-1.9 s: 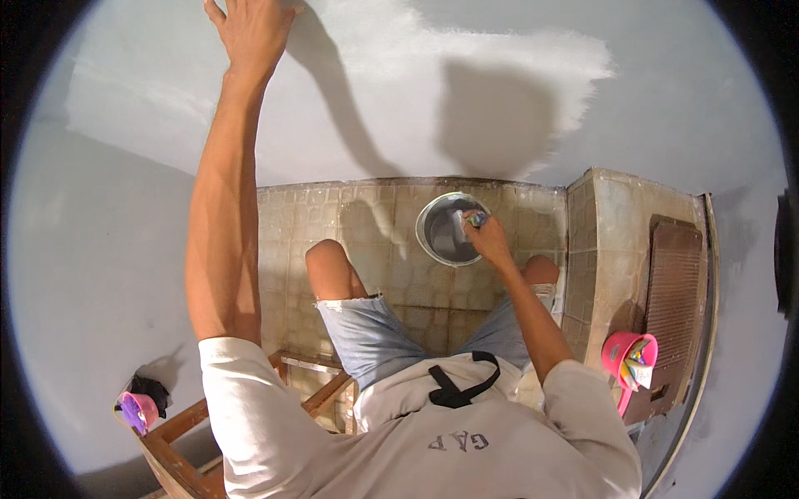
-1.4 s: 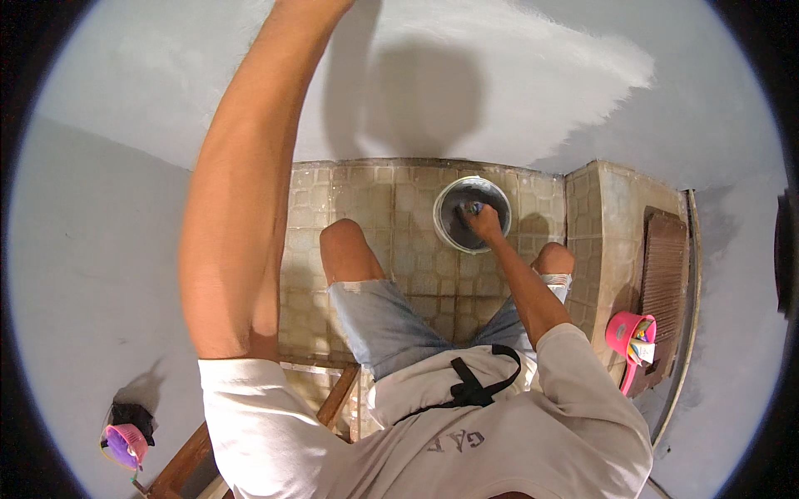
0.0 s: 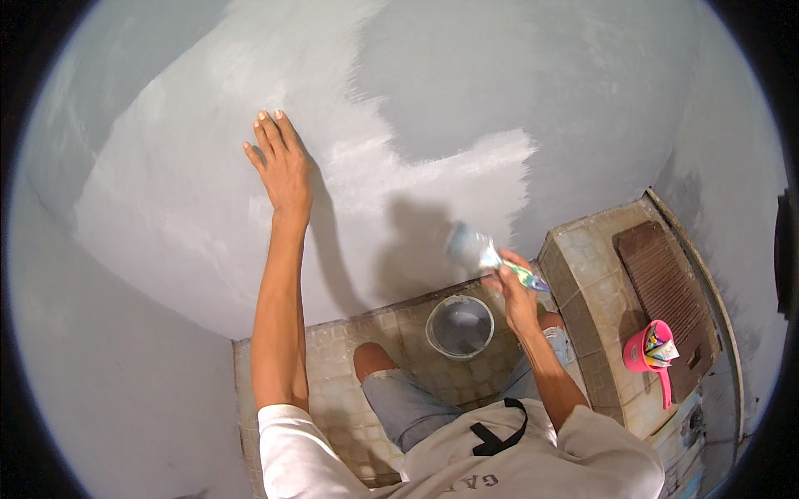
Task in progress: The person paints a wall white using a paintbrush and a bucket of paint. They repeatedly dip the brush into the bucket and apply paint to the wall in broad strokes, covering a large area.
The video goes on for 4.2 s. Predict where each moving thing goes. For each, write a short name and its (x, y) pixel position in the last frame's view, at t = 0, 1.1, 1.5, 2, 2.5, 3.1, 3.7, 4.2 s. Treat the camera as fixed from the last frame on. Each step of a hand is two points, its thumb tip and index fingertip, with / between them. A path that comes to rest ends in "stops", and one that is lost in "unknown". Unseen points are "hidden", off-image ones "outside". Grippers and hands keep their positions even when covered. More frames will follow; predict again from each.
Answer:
paintbrush with multicolored handle: (493, 258) (438, 213) (453, 210) (557, 187) (415, 212) (498, 177) (542, 161) (489, 177)
left hand: (281, 153)/(278, 113) (284, 152)/(281, 113) (297, 160)/(283, 114) (295, 160)/(279, 115) (296, 163)/(279, 115) (287, 156)/(278, 113) (294, 161)/(280, 114) (294, 163)/(277, 115)
right hand: (502, 268)/(500, 252) (437, 228)/(434, 214) (456, 222)/(452, 209) (556, 196)/(556, 187) (419, 228)/(415, 210) (492, 188)/(495, 173) (543, 168)/(544, 157) (487, 187)/(490, 170)

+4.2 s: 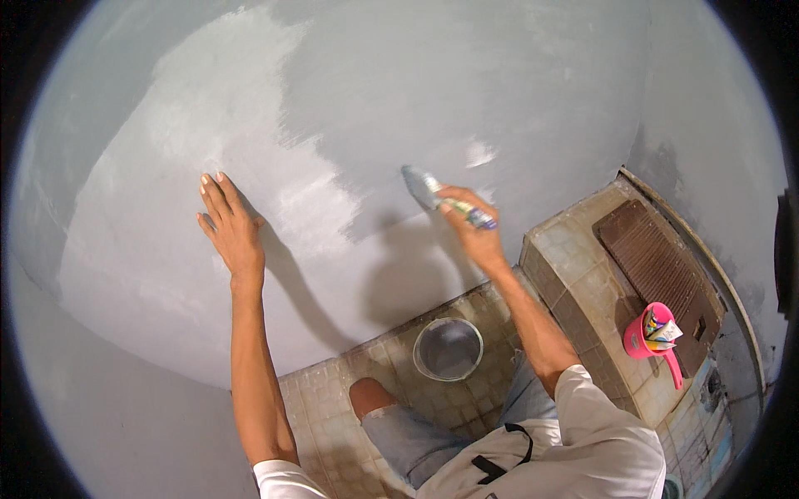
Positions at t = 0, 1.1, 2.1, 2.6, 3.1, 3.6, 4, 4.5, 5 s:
paintbrush with multicolored handle: (443, 198) (533, 175) (495, 153) (529, 153) (382, 231) (431, 200) (336, 252) (462, 214) (385, 262)
right hand: (443, 209)/(442, 191) (536, 176)/(535, 167) (489, 162)/(490, 148) (534, 153)/(530, 144) (383, 249)/(375, 235) (432, 209)/(428, 195) (337, 267)/(326, 255) (466, 227)/(461, 216) (393, 281)/(383, 269)

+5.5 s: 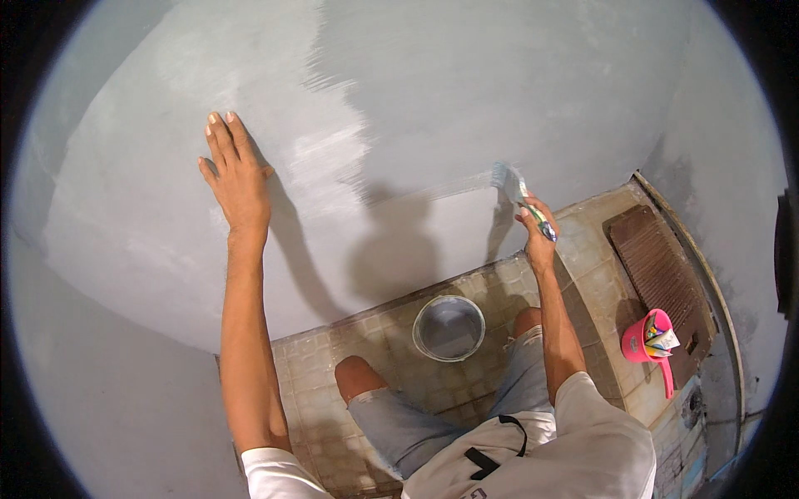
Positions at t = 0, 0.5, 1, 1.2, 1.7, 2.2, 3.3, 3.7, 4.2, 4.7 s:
paintbrush with multicolored handle: (524, 201) (463, 228) (556, 192) (535, 198) (519, 209) (513, 218) (456, 232) (443, 232) (443, 229) (439, 218)
right hand: (525, 211)/(524, 200) (461, 247)/(460, 235) (556, 201)/(557, 191) (529, 213)/(532, 202) (524, 220)/(523, 210) (506, 230)/(506, 223) (450, 249)/(450, 238) (449, 246)/(445, 238) (437, 246)/(434, 236) (443, 232)/(440, 225)

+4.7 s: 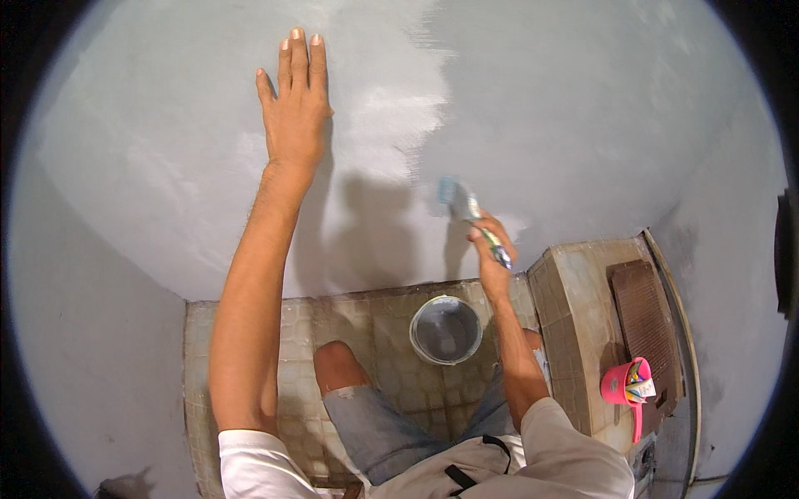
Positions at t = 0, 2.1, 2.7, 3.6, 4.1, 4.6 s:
paintbrush with multicolored handle: (473, 217) (479, 244) (573, 232) (469, 316) (447, 325) (452, 331)
right hand: (474, 233)/(472, 225) (475, 260)/(477, 251) (565, 242)/(567, 235) (467, 317)/(469, 310) (443, 323)/(447, 319) (460, 338)/(463, 332)

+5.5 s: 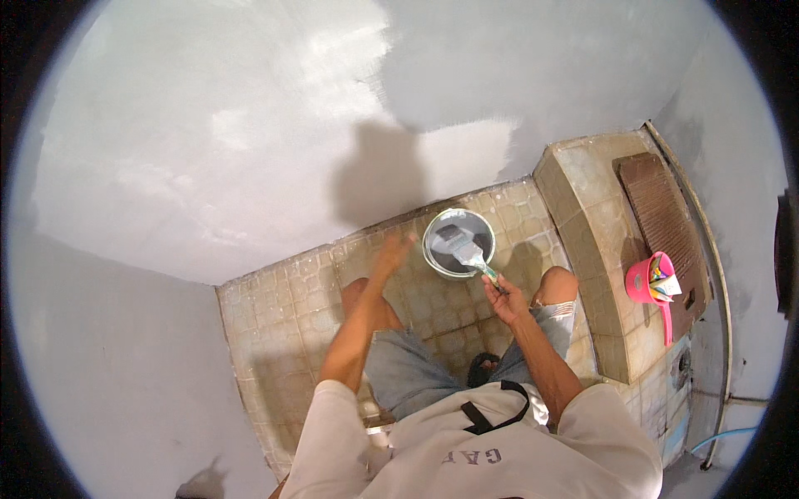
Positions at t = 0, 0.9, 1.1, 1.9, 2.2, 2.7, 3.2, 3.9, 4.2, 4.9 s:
paintbrush with multicolored handle: (472, 256) (449, 278) (445, 282) (448, 265) (454, 267) (454, 266) (455, 269) (448, 274) (451, 263) (452, 175)
small bucket of gray paint: (458, 243) (420, 265) stops
wooden stool: (372, 443) (372, 443) (372, 443) (372, 443) (335, 444) (336, 440) (340, 444) (342, 443) hidden hidden
left hand: (411, 233)/(397, 228) (386, 278)/(385, 277) (392, 276)/(390, 275) (322, 376)/(318, 374) (358, 404)/(355, 404) (346, 394)/(345, 394) (344, 398)/(343, 400) (330, 395)/(329, 397) (226, 228)/(218, 214) (287, 76)/(283, 46)
right hand: (498, 277)/(492, 273) (463, 298)/(458, 291) (457, 300)/(456, 294) (457, 281)/(456, 275) (462, 286)/(461, 279) (462, 284)/(461, 276) (463, 287)/(461, 281) (458, 290)/(457, 286) (461, 277)/(458, 273) (465, 192)/(464, 175)

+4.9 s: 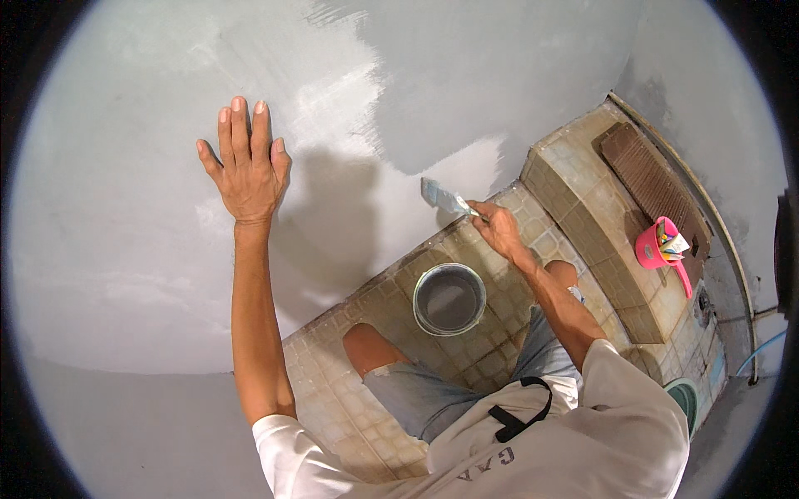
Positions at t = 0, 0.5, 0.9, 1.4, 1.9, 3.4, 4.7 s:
paintbrush with multicolored handle: (456, 205) (483, 185) (415, 226) (513, 160) (454, 186) (505, 157) (503, 175)
right hand: (474, 218)/(468, 202) (486, 208)/(487, 188) (440, 249)/(431, 226) (526, 177)/(521, 162) (462, 219)/(461, 192) (522, 174)/(513, 156) (507, 200)/(507, 180)

